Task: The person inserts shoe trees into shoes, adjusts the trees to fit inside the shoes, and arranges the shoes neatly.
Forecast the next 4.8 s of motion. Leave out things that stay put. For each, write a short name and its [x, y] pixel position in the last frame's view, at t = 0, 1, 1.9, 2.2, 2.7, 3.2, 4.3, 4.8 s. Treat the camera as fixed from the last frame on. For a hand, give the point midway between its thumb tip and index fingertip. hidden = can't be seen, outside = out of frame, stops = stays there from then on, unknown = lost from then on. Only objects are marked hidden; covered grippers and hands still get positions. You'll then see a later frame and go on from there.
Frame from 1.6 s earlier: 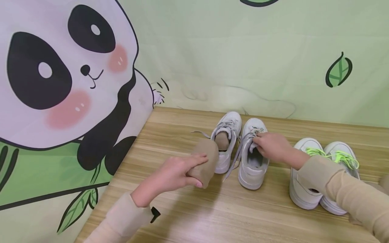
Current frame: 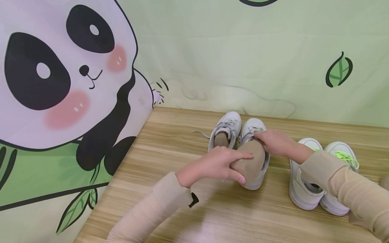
tan shoe tree: [250, 161] [255, 163] [260, 164] stops
left hand: [242, 165] [250, 163] [260, 168] [263, 170] [264, 171] [263, 172] [261, 175] [261, 175]

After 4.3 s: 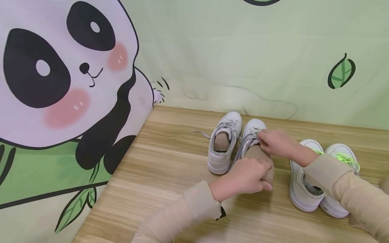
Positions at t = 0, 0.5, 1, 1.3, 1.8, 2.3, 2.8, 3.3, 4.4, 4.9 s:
left hand: [261, 176] [262, 176] [262, 176] [263, 174] [262, 171] stops

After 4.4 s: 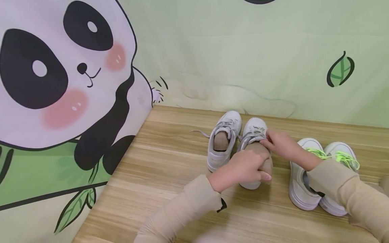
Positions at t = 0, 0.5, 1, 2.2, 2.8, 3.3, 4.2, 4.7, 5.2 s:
left hand: [260, 166] [260, 168] [259, 166] [258, 162] [260, 158] [260, 154] [259, 151] [256, 153] [253, 152]

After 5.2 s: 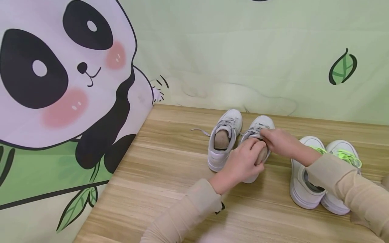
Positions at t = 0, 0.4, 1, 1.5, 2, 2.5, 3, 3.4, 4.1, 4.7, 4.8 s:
right hand: [256, 138] [256, 138] [255, 137] [264, 144] [264, 151] [261, 152] [261, 145] [258, 138] stops

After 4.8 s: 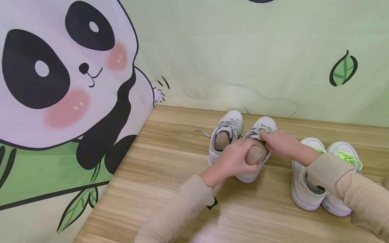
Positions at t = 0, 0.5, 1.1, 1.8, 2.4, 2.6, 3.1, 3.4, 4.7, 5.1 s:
left hand: [250, 153] [251, 151] [252, 151] [258, 153] stops

